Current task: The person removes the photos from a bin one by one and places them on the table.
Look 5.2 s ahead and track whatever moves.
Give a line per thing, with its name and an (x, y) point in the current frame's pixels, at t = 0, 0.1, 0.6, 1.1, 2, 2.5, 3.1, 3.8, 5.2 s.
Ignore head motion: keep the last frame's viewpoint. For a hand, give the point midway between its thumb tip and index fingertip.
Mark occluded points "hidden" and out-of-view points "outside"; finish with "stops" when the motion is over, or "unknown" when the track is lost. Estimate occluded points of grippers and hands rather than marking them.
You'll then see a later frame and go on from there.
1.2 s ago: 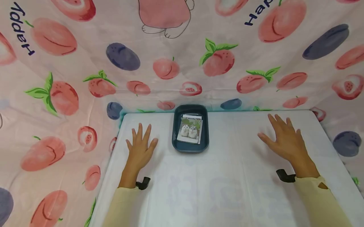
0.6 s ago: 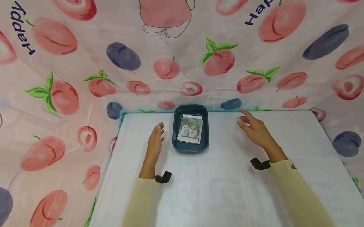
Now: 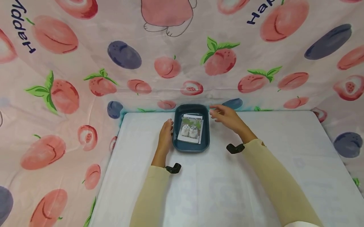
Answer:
photo of two white fluffy animals: (190, 130) (190, 130) (190, 130) (190, 131) (189, 134) (190, 138) (190, 140) (190, 138) (204, 127)
right hand: (210, 110) (206, 109) (191, 113) (185, 116) (187, 122) (188, 127) (187, 129) (188, 129) (207, 115)

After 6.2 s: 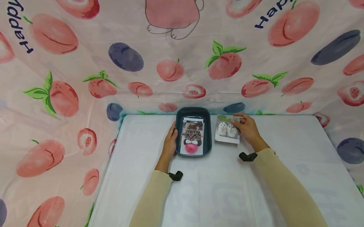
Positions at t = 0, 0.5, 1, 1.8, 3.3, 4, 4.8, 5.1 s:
right hand: (232, 117) (226, 121) (225, 121) (227, 124) (209, 114) (187, 126) (189, 130) (190, 130)

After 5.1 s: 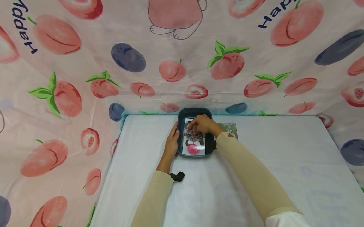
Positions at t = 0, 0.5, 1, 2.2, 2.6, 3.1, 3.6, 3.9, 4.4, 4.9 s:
photo of tabby cat with pink toy: (194, 143) (192, 140) (198, 138) (212, 128) (228, 134) (241, 141) (251, 136) (253, 134) (251, 135) (250, 135)
right hand: (192, 131) (194, 128) (195, 126) (217, 116) (230, 119) (243, 124) (257, 124) (260, 123) stops

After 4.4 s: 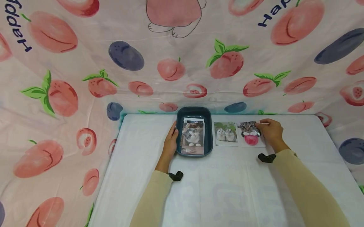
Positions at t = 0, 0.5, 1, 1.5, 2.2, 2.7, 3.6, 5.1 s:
photo of gray and white cat: (193, 139) (193, 139) (193, 139) (193, 139) (193, 139) (193, 139) (193, 140) (207, 139)
right hand: (258, 123) (258, 125) (260, 128) (253, 123) (205, 119) (187, 126) (188, 129) (208, 125)

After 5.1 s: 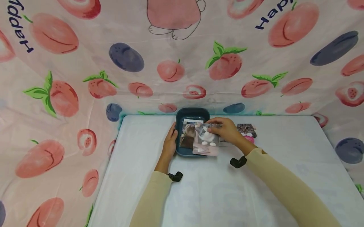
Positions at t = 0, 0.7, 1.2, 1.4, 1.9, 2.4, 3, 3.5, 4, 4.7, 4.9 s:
photo of gray and white cat: (206, 139) (231, 155) (230, 161) stops
right hand: (207, 126) (231, 140) (230, 147) (229, 147) (231, 146) (232, 144) (231, 133) (208, 120) (189, 121) (188, 130) (189, 131)

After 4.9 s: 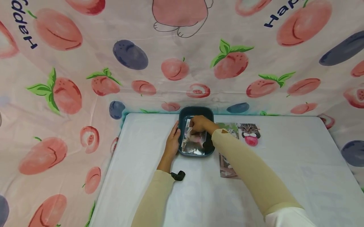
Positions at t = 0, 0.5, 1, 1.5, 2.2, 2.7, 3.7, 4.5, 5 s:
dark photo of brown animal: (194, 141) (196, 139) (195, 139) (197, 139) (227, 134) (250, 151) (260, 164) stops
right hand: (192, 130) (194, 129) (193, 129) (198, 132) (231, 122) (255, 137) (262, 152) (261, 145) (225, 125)

